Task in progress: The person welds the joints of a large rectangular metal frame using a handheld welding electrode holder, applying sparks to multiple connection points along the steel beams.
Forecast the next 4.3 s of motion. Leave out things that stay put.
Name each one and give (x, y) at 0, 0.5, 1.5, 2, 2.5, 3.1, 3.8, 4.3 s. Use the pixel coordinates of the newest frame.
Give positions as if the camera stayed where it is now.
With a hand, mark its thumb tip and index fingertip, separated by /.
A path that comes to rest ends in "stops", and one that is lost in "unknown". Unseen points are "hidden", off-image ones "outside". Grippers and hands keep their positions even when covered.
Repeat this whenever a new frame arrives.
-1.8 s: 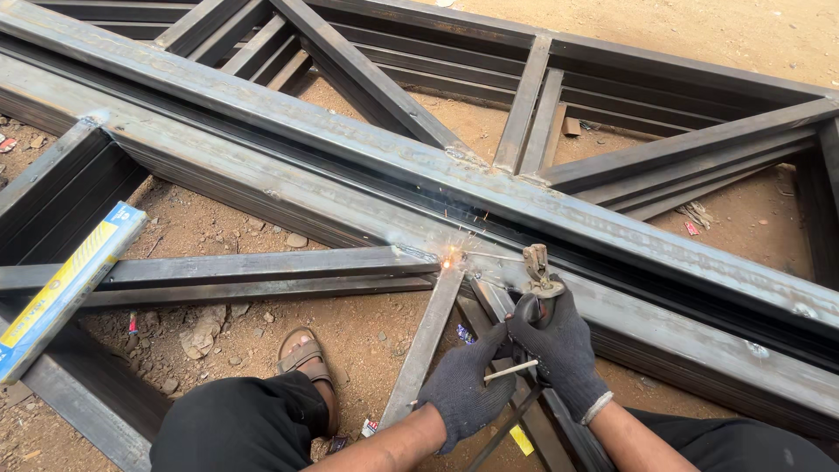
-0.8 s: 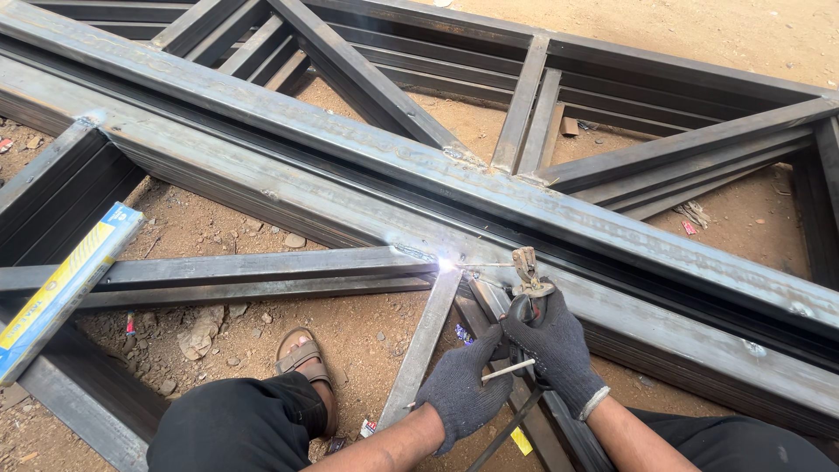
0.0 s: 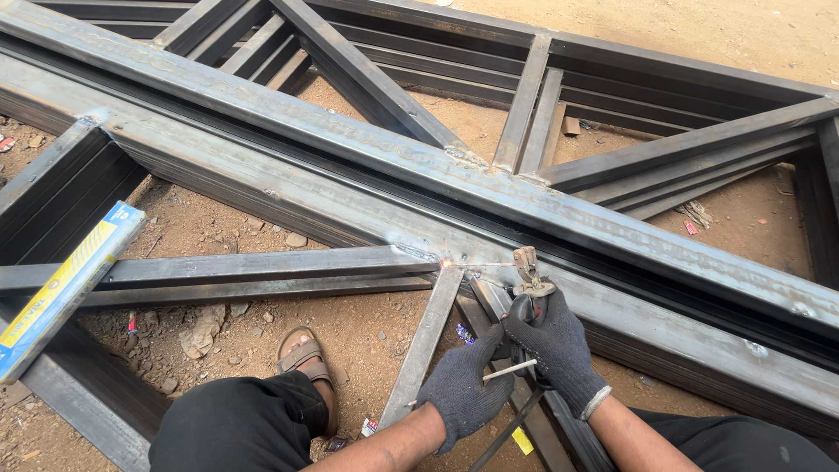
right hand: (504, 321)/(534, 301) (504, 320)/(541, 292) (505, 315)/(541, 288) (505, 321)/(532, 297) (510, 318)/(540, 285) (503, 319)/(534, 291) (504, 316)/(536, 287) (502, 320)/(531, 295)

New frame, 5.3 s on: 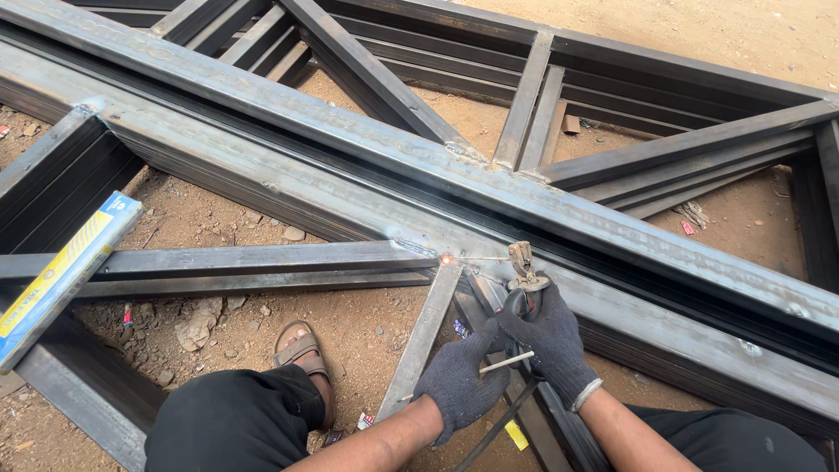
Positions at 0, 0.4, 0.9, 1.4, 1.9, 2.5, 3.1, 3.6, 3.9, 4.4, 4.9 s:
left hand: (507, 369)/(508, 332) (504, 371)/(502, 331) (504, 368)/(502, 325) (500, 371)/(496, 326) (502, 366)/(499, 316) (500, 368)/(499, 332) (500, 366)/(500, 316) (499, 371)/(494, 322) stops

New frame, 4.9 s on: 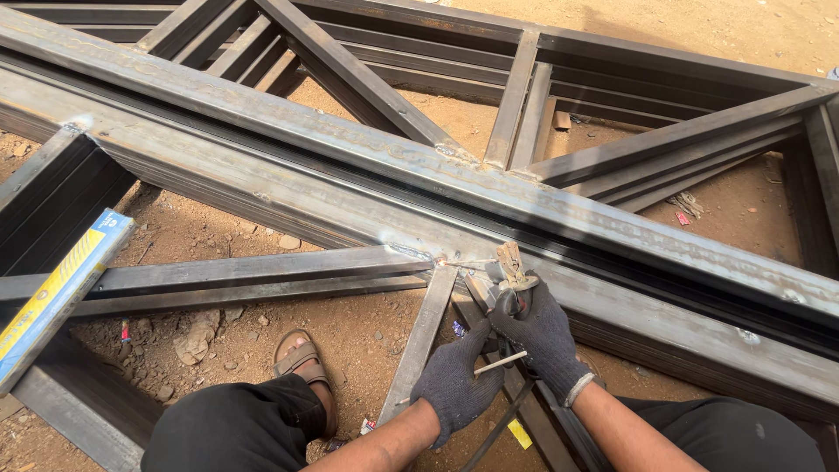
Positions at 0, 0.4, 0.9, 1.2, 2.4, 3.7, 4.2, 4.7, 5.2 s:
left hand: (498, 371)/(489, 320) (497, 363)/(497, 336) (497, 371)/(492, 321) (497, 370)/(491, 322) (495, 368)/(486, 324) (493, 366)/(488, 326) (496, 367)/(489, 318) stops

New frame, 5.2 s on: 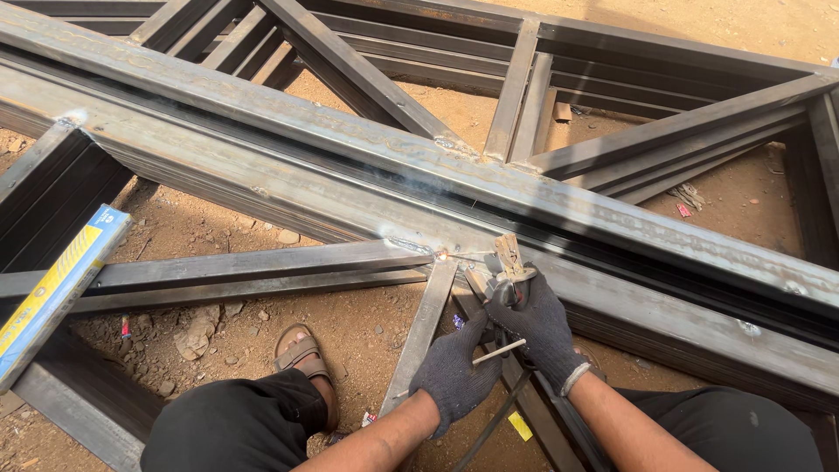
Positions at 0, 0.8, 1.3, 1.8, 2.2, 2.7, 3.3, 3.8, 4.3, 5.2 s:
left hand: (495, 359)/(488, 312) (494, 357)/(489, 306) (494, 357)/(488, 321) (493, 354)/(488, 306) (494, 355)/(489, 317) (494, 351)/(492, 308) (494, 355)/(492, 329) (494, 348)/(493, 324) (491, 357)/(488, 318) (495, 352)/(490, 313)

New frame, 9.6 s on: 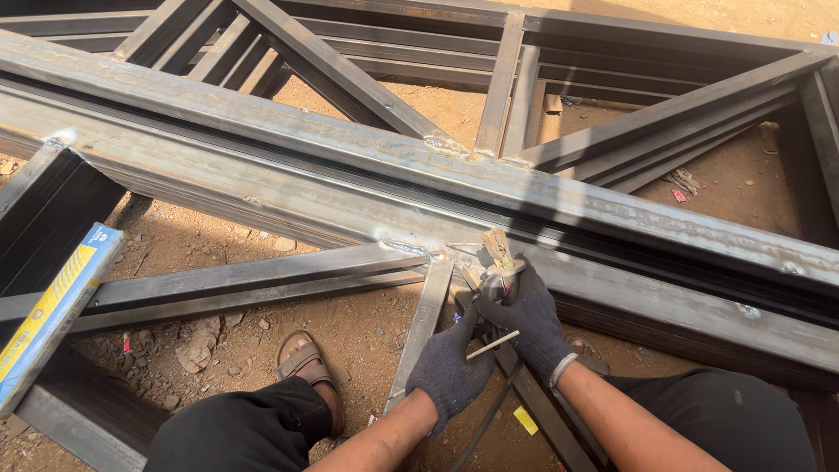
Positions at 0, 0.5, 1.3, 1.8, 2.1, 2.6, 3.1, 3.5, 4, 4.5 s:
left hand: (490, 349)/(482, 299) (488, 353)/(481, 301) (488, 350)/(482, 301) (485, 354)/(482, 317) (487, 355)/(483, 317) (485, 351)/(482, 311) stops
right hand: (476, 301)/(507, 265) (473, 304)/(510, 266) (474, 300)/(506, 267) (470, 304)/(501, 277) (468, 305)/(503, 276) (473, 303)/(502, 279) (472, 301)/(502, 275) (474, 302)/(509, 264) (471, 305)/(502, 283) (472, 299)/(513, 259)

